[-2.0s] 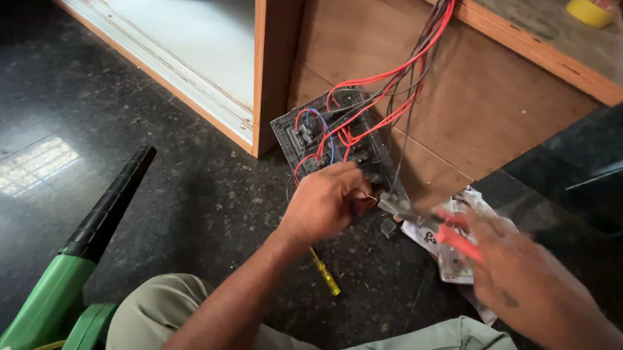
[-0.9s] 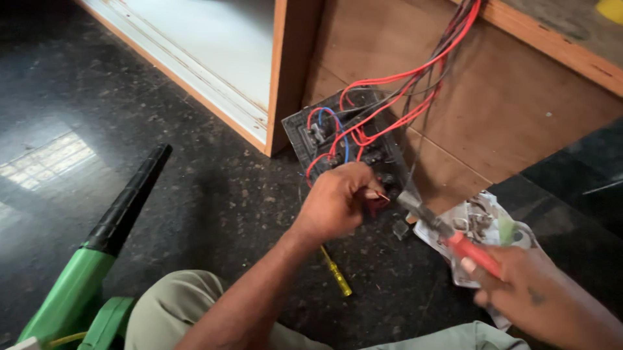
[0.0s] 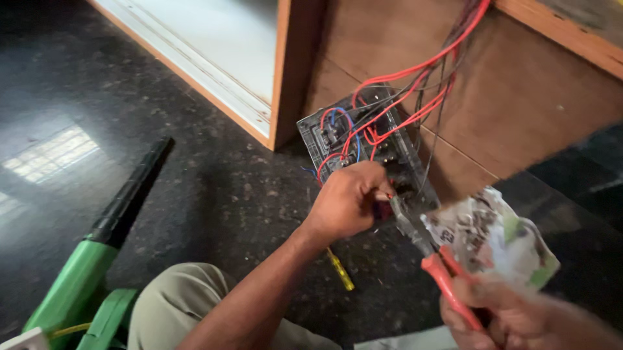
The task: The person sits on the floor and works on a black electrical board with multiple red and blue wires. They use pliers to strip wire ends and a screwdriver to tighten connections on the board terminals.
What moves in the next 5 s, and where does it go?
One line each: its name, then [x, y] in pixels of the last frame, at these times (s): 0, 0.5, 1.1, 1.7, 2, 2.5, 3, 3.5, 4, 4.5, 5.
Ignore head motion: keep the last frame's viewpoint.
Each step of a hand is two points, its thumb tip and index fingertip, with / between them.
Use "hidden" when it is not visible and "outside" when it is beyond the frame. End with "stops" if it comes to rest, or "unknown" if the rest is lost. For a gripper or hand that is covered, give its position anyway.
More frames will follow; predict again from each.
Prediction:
red-handled pliers: [435, 261] [424, 238] [408, 227] [409, 229] [406, 234] [402, 236] [403, 236] [406, 234] [419, 235] [452, 251] [458, 230]
left hand: [372, 205]/[381, 193] [387, 186]/[390, 181] [391, 188]/[394, 176] [392, 187]/[393, 178] [394, 189]/[396, 181] [395, 190]/[397, 180] [393, 187]/[397, 179] [388, 187]/[392, 183] [386, 185]/[389, 184] [380, 185]/[384, 186] [375, 189]/[374, 185]
right hand: [455, 283]/[427, 270] [428, 259]/[406, 258] [396, 240]/[389, 263] [399, 243]/[393, 247] [396, 233]/[380, 257] [389, 243]/[378, 246] [394, 242]/[378, 240] [398, 239]/[388, 231] [417, 236]/[391, 235] [454, 272]/[453, 281] [478, 260]/[474, 219]

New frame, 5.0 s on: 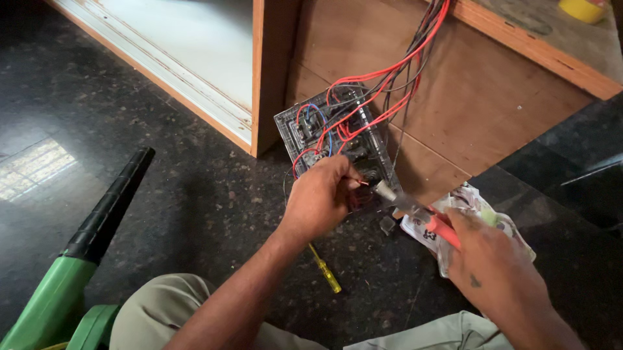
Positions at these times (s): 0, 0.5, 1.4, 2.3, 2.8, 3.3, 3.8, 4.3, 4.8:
red-handled pliers: [433, 224] [427, 206] [429, 242] [397, 264] [526, 183] [607, 33] [531, 20] stops
yellow screwdriver: [324, 268] [324, 268] [324, 268] [324, 268] [324, 268] [324, 268] [324, 268] [319, 273] [368, 260]
left hand: [353, 187]/[351, 182] [353, 191]/[348, 183] [356, 196]/[357, 194] [348, 198]/[357, 194] [361, 184]/[364, 178] [375, 193]/[368, 195] [373, 188]/[354, 196] [359, 179]/[362, 160] [291, 177]/[269, 160]
right hand: [454, 251]/[450, 212] [448, 238]/[459, 181] [447, 270]/[442, 231] [413, 268]/[398, 289] [504, 209]/[495, 225] [563, 92]/[602, 49] [521, 98]/[544, 81] [316, 286]/[327, 269] [388, 273]/[381, 261]

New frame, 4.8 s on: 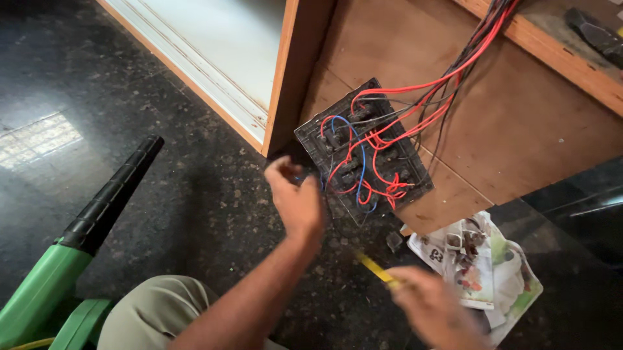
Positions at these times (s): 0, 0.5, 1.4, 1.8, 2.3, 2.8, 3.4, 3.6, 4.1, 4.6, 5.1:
yellow screwdriver: [380, 271] [472, 196] [437, 185] [434, 173] [455, 173] [477, 184] [438, 177] [436, 169] [436, 156] [433, 146] [426, 149]
black electrical board with wires: [363, 153] [366, 160] [363, 167] [362, 171] [363, 173] [370, 173] [366, 168] [366, 168] [364, 163] [362, 159] [358, 160]
left hand: [308, 178]/[287, 158] [341, 204]/[347, 179] [342, 196]/[346, 186] [338, 199]/[339, 184] [341, 201]/[340, 184] [340, 206]/[340, 192] [340, 202]/[339, 187] [341, 203]/[340, 196] [335, 197]/[335, 185] [328, 193]/[325, 190] [321, 196]/[323, 203]
right hand: [396, 286]/[389, 272] [460, 200]/[477, 181] [436, 194]/[434, 177] [436, 175]/[441, 164] [469, 200]/[464, 194] [434, 184]/[427, 195] [411, 181]/[419, 183] [409, 180]/[416, 177] [404, 179]/[401, 175] [400, 171]/[397, 171] [389, 170]/[388, 171]

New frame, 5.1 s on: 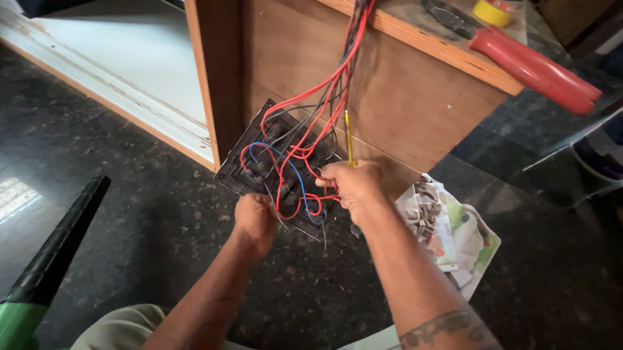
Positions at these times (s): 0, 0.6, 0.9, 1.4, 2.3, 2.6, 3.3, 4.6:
yellow screwdriver: [349, 144] [347, 149] [344, 145] [353, 143] [362, 147] [359, 159] [318, 176] [296, 154]
black electrical board with wires: [285, 168] [282, 170] [283, 171] [295, 177] [301, 182] [300, 180] [298, 177] [269, 164]
left hand: [274, 208]/[275, 215] [268, 206]/[263, 209] [273, 207]/[269, 211] [280, 209]/[277, 213] [283, 209]/[280, 212] [283, 211]/[279, 214] [281, 212]/[280, 215] [250, 190]/[257, 179]
right hand: [326, 171]/[324, 171] [323, 174]/[322, 171] [322, 171]/[319, 170] [330, 177]/[327, 177] [334, 182]/[341, 177] [340, 179]/[345, 184] [325, 189]/[334, 179] [304, 165]/[312, 160]

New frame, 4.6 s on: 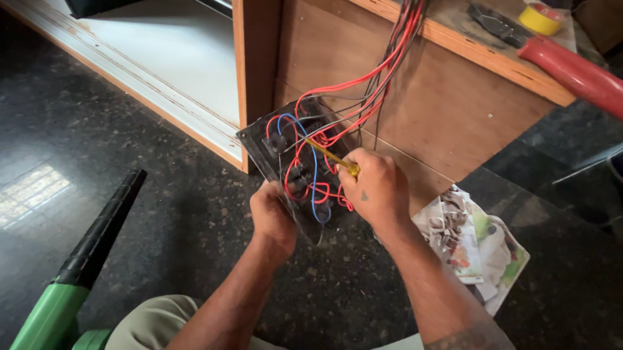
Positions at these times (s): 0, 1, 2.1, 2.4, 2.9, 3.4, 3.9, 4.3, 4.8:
yellow screwdriver: [333, 157] [324, 157] [325, 162] [326, 162] [373, 179] [375, 167] [367, 168] [348, 166] [365, 156]
left hand: [284, 189]/[291, 179] [327, 178]/[243, 153] [329, 181]/[248, 160] [327, 181]/[249, 158] [324, 175]/[239, 149] [322, 175]/[241, 154] [319, 174]/[240, 155] stops
right hand: [340, 168]/[348, 163] [331, 169]/[340, 169] [341, 176]/[350, 176] [337, 175]/[344, 173] [376, 188]/[385, 175] [371, 180]/[372, 159] [371, 181]/[360, 170] [365, 186]/[355, 178] [357, 166]/[378, 155]

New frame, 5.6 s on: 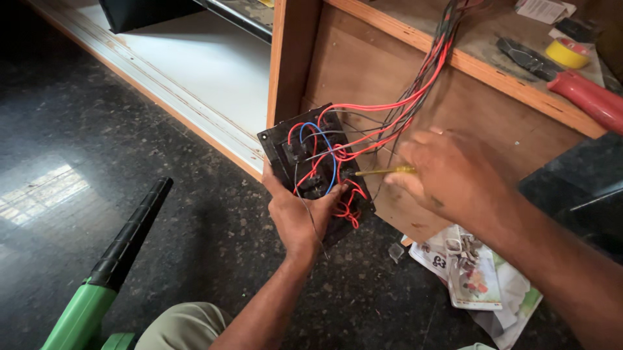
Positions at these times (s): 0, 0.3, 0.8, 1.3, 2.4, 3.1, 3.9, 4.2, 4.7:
yellow screwdriver: [387, 171] [389, 175] [379, 175] [390, 174] [389, 181] [395, 193] [378, 187] [384, 189] [380, 184]
left hand: [342, 186]/[265, 156] [342, 185]/[267, 156] [343, 187]/[270, 159] [344, 186]/[270, 158] [344, 185]/[273, 144] [328, 196]/[274, 144] [327, 193]/[277, 144] [333, 192]/[279, 142] [328, 191]/[276, 142]
right hand: [388, 181]/[403, 165] [389, 186]/[402, 166] [386, 181]/[401, 170] [393, 187]/[405, 169] [389, 188]/[403, 180] [401, 207]/[409, 194] [406, 207]/[399, 193] [402, 207]/[419, 198] [403, 202]/[406, 185]

